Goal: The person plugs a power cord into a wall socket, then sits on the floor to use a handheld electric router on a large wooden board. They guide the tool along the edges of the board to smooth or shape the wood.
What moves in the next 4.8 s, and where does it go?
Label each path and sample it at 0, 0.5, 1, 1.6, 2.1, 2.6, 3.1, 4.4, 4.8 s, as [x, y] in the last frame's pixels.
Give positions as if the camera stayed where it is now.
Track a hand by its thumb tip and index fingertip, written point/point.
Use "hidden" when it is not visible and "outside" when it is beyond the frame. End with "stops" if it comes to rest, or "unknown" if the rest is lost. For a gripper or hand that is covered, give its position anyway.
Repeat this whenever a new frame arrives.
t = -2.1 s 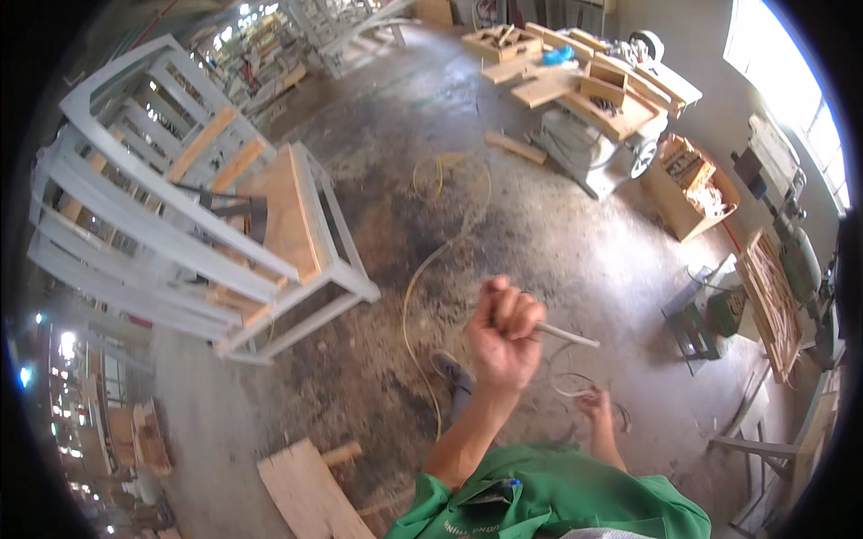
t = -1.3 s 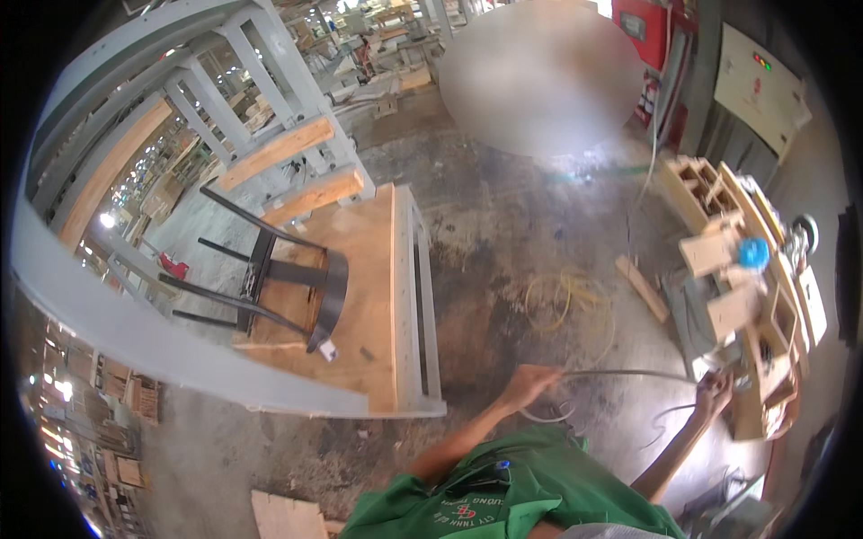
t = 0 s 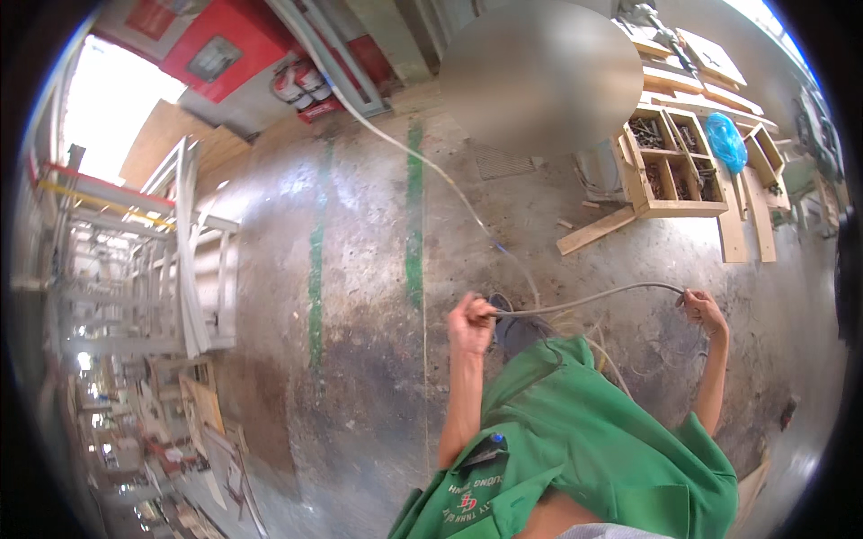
grey extension cord with white plug: [587, 299] [617, 300] [474, 112] [462, 2] [455, 29] outside outside outside outside
left hand: [469, 298]/[470, 309] [546, 308]/[544, 319] [381, 200]/[389, 208] outside outside outside outside outside outside
right hand: [685, 295]/[691, 311] [560, 247]/[540, 252] [526, 112]/[511, 113] [469, 3]/[470, 10] [455, 28]/[455, 35] outside outside outside outside

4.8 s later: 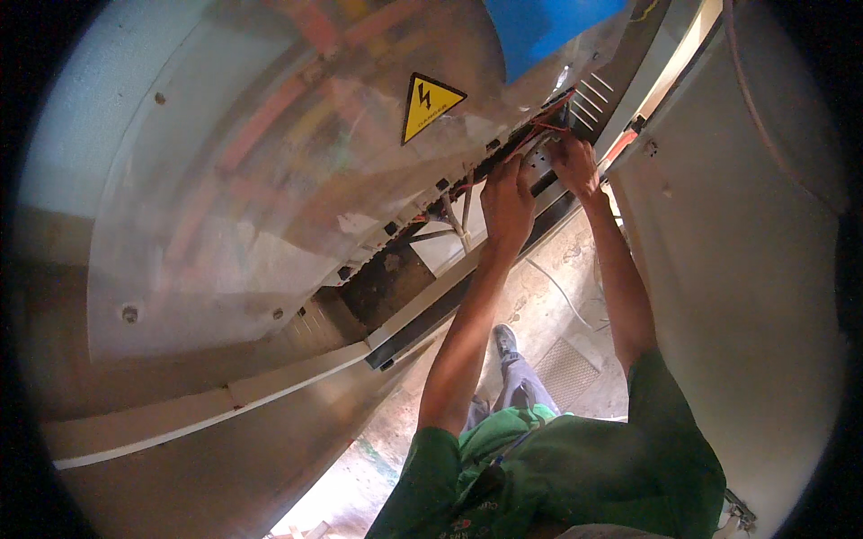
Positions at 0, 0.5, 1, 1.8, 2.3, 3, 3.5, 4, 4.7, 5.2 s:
grey extension cord with white plug: [537, 141] [535, 148] [606, 346] [769, 328] stops
beige electrical cabinet door: [735, 263] [735, 263] [760, 334] [692, 501] [688, 353] stops
left hand: [523, 173]/[520, 157] [520, 199]/[510, 179] [588, 297]/[594, 272] outside [658, 521]/[672, 517] [745, 513]/[752, 509] [748, 464]/[743, 462] [784, 413]/[780, 408] [812, 389]/[812, 387] [818, 401]/[818, 395]
right hand: [553, 144]/[553, 132] [550, 147]/[554, 131] [655, 421]/[692, 409] [578, 536]/[595, 520] outside outside [749, 504]/[746, 504] [788, 439]/[785, 439] [789, 434]/[786, 436] [794, 452]/[793, 452]

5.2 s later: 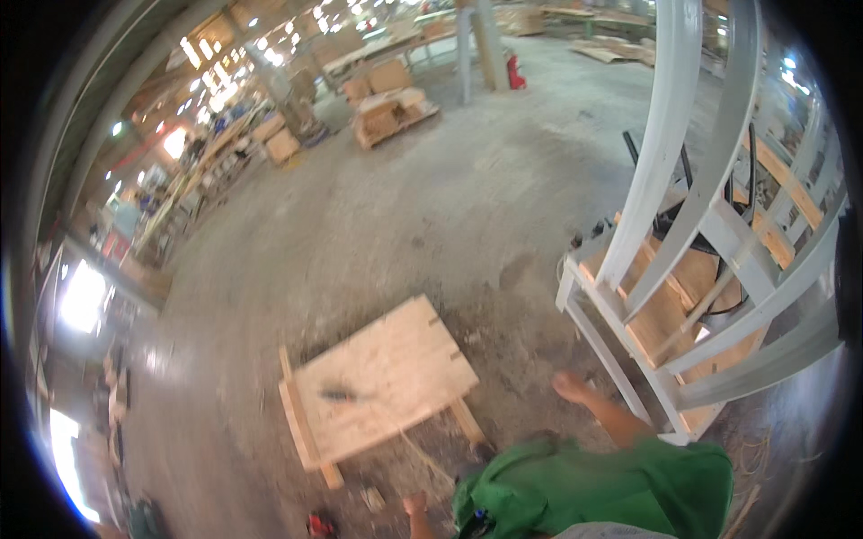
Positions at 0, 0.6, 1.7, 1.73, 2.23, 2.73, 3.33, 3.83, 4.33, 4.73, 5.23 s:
pneumatic screwdriver: [338, 395] [338, 395] [338, 395] [338, 395] [338, 395] [338, 395] [338, 395] [324, 403] [335, 397] [357, 388] [365, 385]
left hand: [422, 484]/[417, 491] [422, 299]/[419, 307] [402, 226]/[404, 245] [397, 226]/[399, 247] [342, 264]/[354, 279] [307, 308]/[330, 309] [245, 344]/[251, 343] [323, 398]/[325, 411] [336, 396]/[337, 402] [358, 383]/[362, 394] [356, 451]/[363, 455]
right hand: [545, 386]/[552, 390] [537, 309]/[544, 308] [421, 198]/[429, 198] [418, 200]/[426, 200] [333, 238]/[331, 241] [251, 294]/[252, 301] [207, 335]/[215, 338] [254, 436]/[256, 439] [262, 440]/[263, 442] [247, 420]/[247, 423] [273, 475]/[274, 483]

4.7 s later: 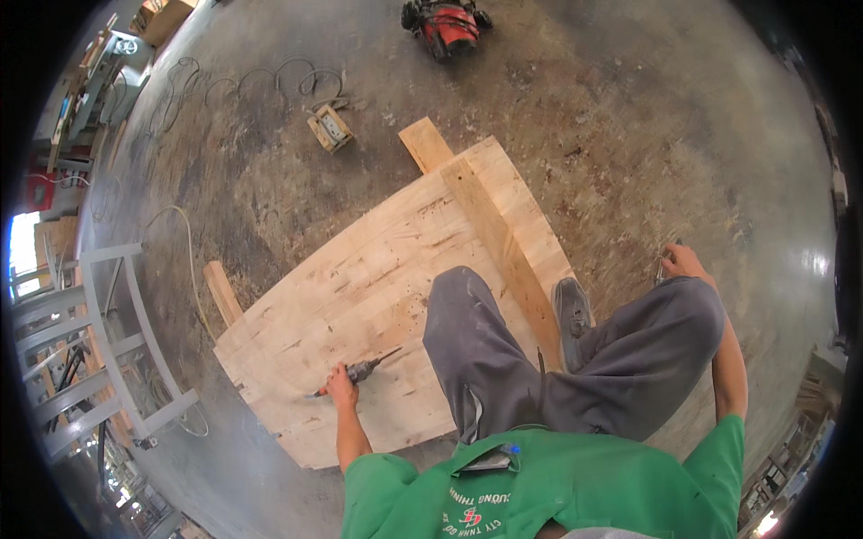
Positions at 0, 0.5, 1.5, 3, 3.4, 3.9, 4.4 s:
pneumatic screwdriver: [357, 372] [325, 382] [325, 382] [325, 382] hidden hidden hidden
red electric router: [446, 24] [446, 24] [444, 34] [474, 200] [509, 211] [526, 212] [530, 212]
black router power cord: [452, 8] [452, 8] [458, 21] [517, 168] [554, 209] [570, 212] [572, 202]
left hand: [353, 382]/[344, 362] [349, 241]/[336, 232] [367, 211]/[367, 219] [400, 167]/[396, 156] [492, 165]/[474, 163] [490, 170]/[482, 173] [494, 168]/[488, 170]
right hand: [664, 261]/[665, 252] [557, 113]/[551, 93] [436, 39]/[422, 31] [536, 211]/[529, 183] [563, 237]/[561, 216] [570, 232]/[572, 208] [572, 205]/[587, 198]

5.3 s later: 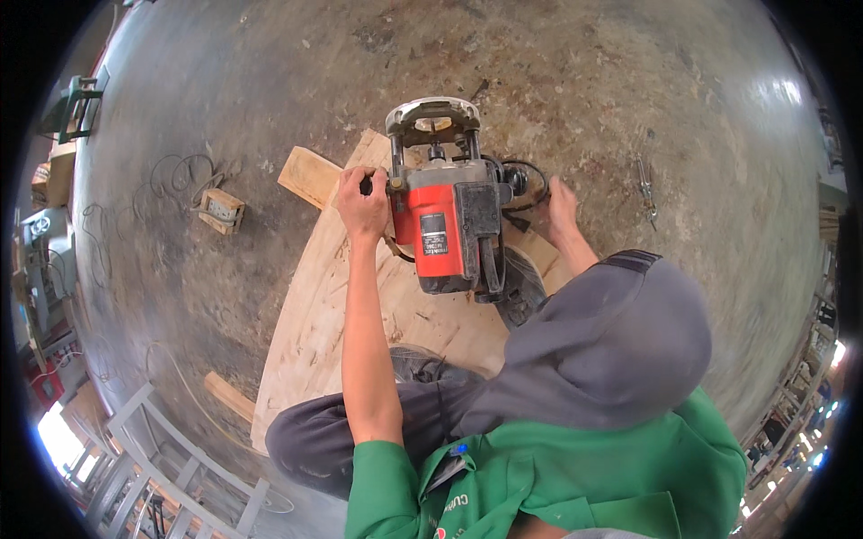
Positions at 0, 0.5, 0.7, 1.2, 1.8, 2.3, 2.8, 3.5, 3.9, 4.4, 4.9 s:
red electric router: [448, 205] [436, 210] [433, 213] [440, 205] [456, 192] [427, 218] [327, 295] [325, 350] [335, 363] stops
black router power cord: [531, 175] [499, 153] [501, 131] [495, 145] [510, 138] [478, 162] [373, 226] [373, 226] [373, 226] [398, 212] [347, 187]
left hand: [381, 169]/[375, 172] [364, 180]/[366, 187] [363, 178]/[368, 188] [366, 178]/[367, 187] [389, 164]/[388, 171] [335, 191]/[346, 202] [251, 314]/[251, 296] [219, 334]/[258, 298] [248, 393]/[267, 384] [255, 374]/[273, 373] [253, 373]/[271, 371]
right hand: [553, 175]/[541, 182] [501, 190]/[495, 189] [527, 144]/[519, 145] [508, 165]/[510, 175] [522, 140]/[537, 136] [483, 157]/[477, 173] [391, 291]/[393, 265] [424, 393]/[401, 373] [418, 409]/[396, 390] [331, 269]/[322, 263] [349, 150]/[363, 161]

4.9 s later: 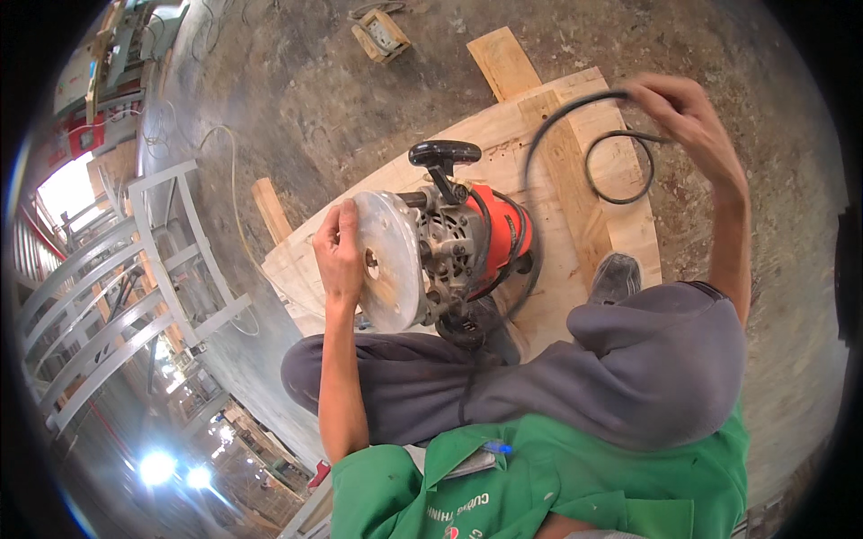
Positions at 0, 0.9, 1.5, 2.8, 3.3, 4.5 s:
red electric router: [445, 249] [461, 238] [448, 234] [472, 265] [452, 246] [460, 205]
black router power cord: [600, 115] [510, 375] [648, 207] [512, 39] [699, 177] [678, 232]
left hand: [350, 206]/[367, 214] [370, 175]/[391, 188] [344, 195]/[370, 200] [387, 208]/[394, 208] [360, 191]/[379, 202] [347, 173]/[371, 171]
right hand: [637, 91]/[632, 108] [499, 356]/[493, 383] [689, 214]/[679, 250] [530, 33]/[512, 30] [764, 177]/[746, 175] [684, 219]/[688, 201]

